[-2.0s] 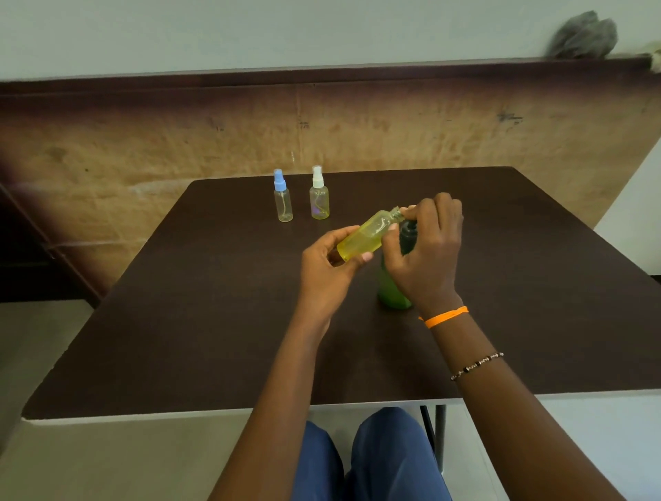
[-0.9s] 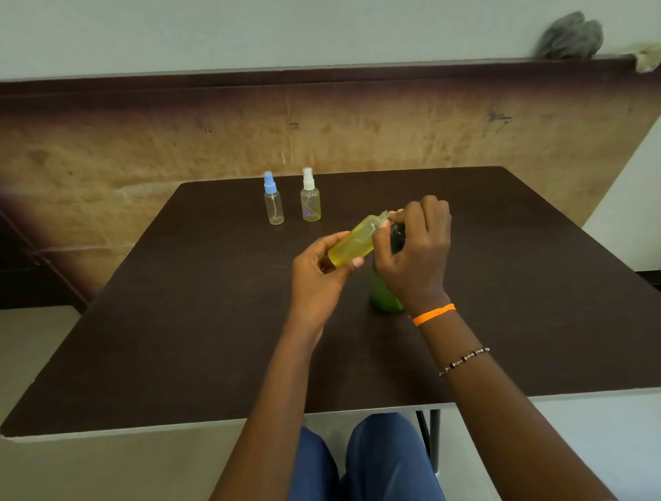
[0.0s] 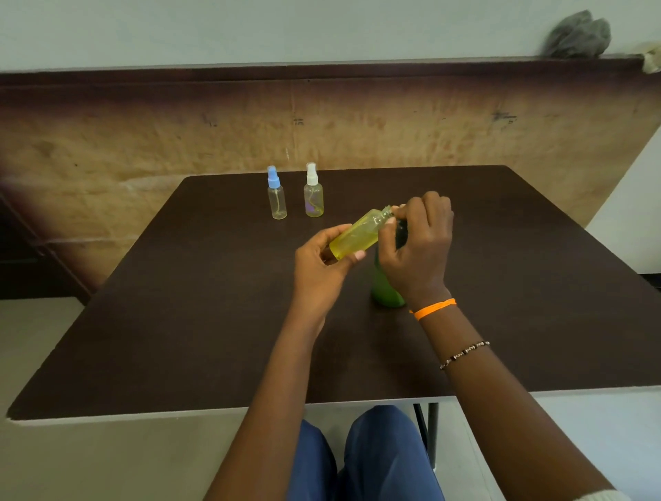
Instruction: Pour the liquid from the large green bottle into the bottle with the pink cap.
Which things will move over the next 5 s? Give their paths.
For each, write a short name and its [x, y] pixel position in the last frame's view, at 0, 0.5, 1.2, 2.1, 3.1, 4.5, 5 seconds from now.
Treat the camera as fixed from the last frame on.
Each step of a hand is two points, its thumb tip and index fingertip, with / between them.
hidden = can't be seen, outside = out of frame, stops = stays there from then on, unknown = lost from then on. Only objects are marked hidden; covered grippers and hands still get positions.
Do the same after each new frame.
right hand: [396, 215]/[398, 220] [394, 211]/[398, 218] [405, 195]/[402, 215] [392, 220]/[398, 221] [401, 217]/[399, 219] [390, 216]/[398, 220] [393, 217]/[397, 219]

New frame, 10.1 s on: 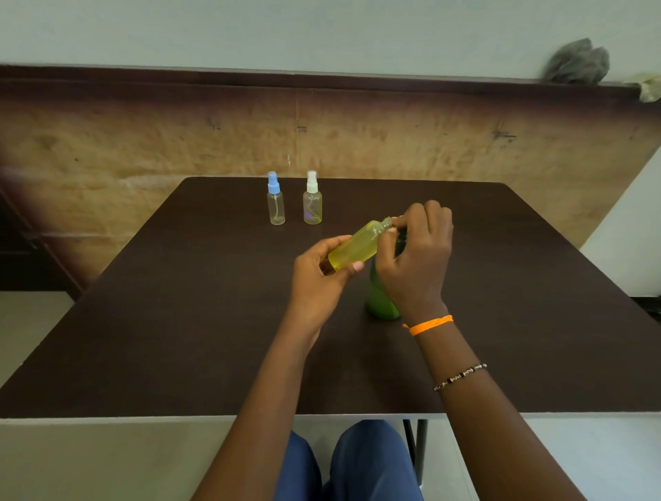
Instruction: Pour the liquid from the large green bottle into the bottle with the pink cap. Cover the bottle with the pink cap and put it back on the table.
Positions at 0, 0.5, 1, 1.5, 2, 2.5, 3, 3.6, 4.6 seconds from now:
small yellow bottle: [357, 245] [359, 246] [359, 246] [358, 247] [361, 248] [361, 253] [347, 265] [352, 269] [329, 230]
pink spray cap: hidden hidden hidden hidden hidden hidden [433, 309] [453, 289] [365, 156]
left hand: [363, 260]/[358, 234] [363, 261]/[357, 235] [364, 262]/[357, 236] [361, 262]/[355, 239] [363, 263]/[359, 246] [362, 267]/[360, 252] [349, 279]/[347, 262] [355, 283]/[355, 268] [331, 247]/[335, 228]
right hand: [396, 225]/[397, 229] [398, 238]/[394, 233] [397, 238]/[395, 232] [403, 234]/[396, 228] [410, 235]/[395, 219] [418, 237]/[398, 214] [472, 291]/[457, 277] [443, 284]/[456, 277] [358, 180]/[348, 161]

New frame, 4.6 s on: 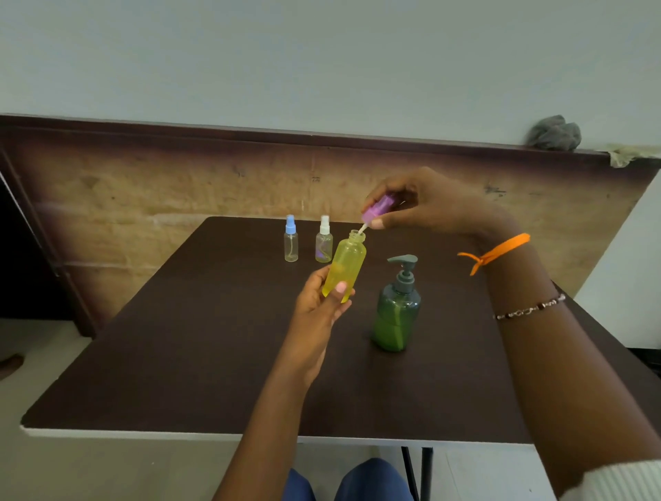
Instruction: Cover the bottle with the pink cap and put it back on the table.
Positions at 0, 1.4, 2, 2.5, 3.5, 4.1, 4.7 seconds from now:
small yellow bottle: [345, 267] [362, 262] [352, 253] [364, 258] [315, 247] [361, 248] [365, 240]
pink spray cap: [378, 209] [380, 219] [361, 203] [364, 205] [330, 213] [364, 231] [368, 224]
left hand: [347, 281]/[350, 265] [357, 271]/[369, 261] [352, 264]/[360, 256] [370, 270]/[393, 271] [323, 266]/[322, 244] [306, 253]/[304, 238] [303, 257]/[301, 244]
right hand: [371, 226]/[363, 211] [358, 228]/[382, 229] [347, 217]/[342, 217] [354, 210]/[346, 224] [308, 251]/[310, 241] [356, 254]/[367, 249] [338, 252]/[351, 244]

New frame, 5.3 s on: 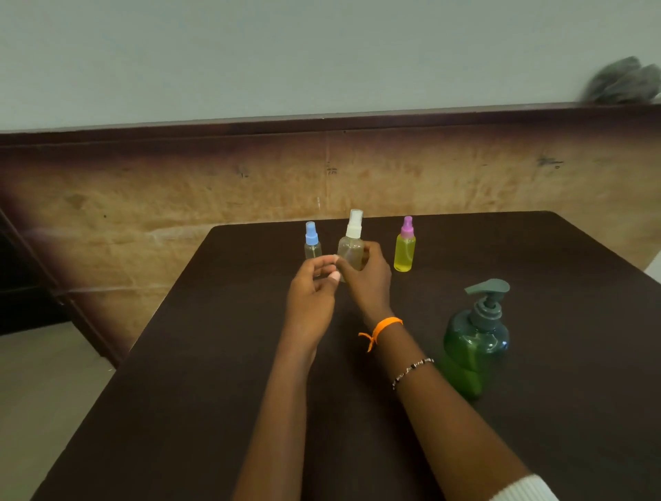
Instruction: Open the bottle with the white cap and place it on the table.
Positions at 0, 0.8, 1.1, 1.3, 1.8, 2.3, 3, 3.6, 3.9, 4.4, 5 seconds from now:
small clear bottle with purple print: [350, 254] [389, 325] [415, 335] [422, 340] [433, 341] [445, 328] [457, 338] [471, 373] [457, 352] [450, 355] [448, 349]
white spray cap: [354, 224] [429, 279] [443, 264] [455, 266] [475, 274] [514, 265] [515, 255] [507, 289] [513, 277] [602, 248] [553, 346]
left hand: [334, 271]/[340, 253] [424, 339]/[390, 286] [460, 344]/[424, 301] [467, 348]/[434, 306] [489, 352]/[437, 321] [505, 350]/[456, 306] [495, 319]/[488, 291] [465, 328]/[513, 351] [498, 338]/[483, 312] [465, 333]/[465, 320] [459, 333]/[449, 310]
right hand: [330, 256]/[349, 247] [392, 285]/[434, 327] [404, 265]/[461, 317] [405, 270]/[476, 317] [436, 286]/[453, 317] [470, 274]/[485, 305] [461, 273]/[480, 280] [493, 323]/[469, 286] [496, 308]/[482, 299] [594, 255]/[562, 234] [545, 343]/[560, 339]

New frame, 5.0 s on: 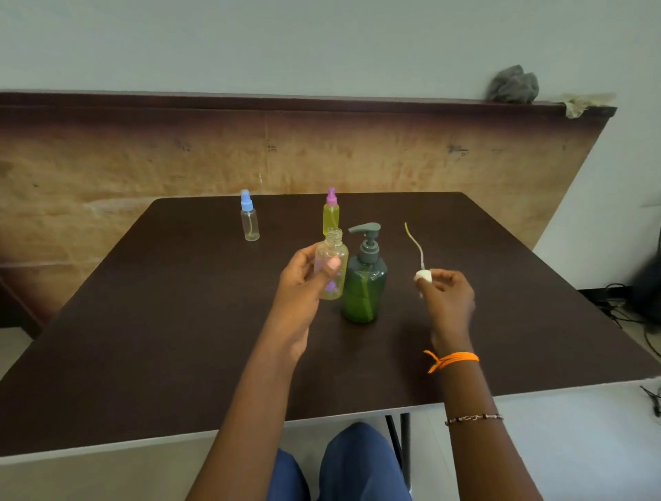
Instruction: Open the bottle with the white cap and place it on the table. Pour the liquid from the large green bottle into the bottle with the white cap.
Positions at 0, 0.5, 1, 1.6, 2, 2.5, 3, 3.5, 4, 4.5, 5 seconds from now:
small clear bottle with purple print: [330, 269] [329, 274] [332, 276] [335, 257] [330, 254] [330, 253] [333, 253] [333, 252] [331, 252] [327, 249] [323, 250]
white spray cap: [423, 278] [397, 308] [395, 312] hidden hidden hidden hidden hidden hidden hidden hidden
left hand: [338, 256]/[335, 243] [337, 264]/[332, 249] [341, 265]/[336, 251] [350, 255]/[336, 236] [347, 258]/[331, 236] [345, 259]/[329, 236] [352, 262]/[335, 235] [353, 262]/[335, 234] [348, 266]/[335, 234] [340, 268]/[332, 225] [339, 266]/[320, 236]
right hand: [418, 277]/[429, 273] [390, 305]/[402, 302] [417, 288]/[412, 294] [381, 240]/[360, 224] [382, 236]/[360, 227] [379, 229]/[362, 232] [373, 230]/[360, 238] [371, 229]/[360, 239] [374, 233]/[361, 238] [379, 229]/[361, 234] [371, 233]/[359, 235]

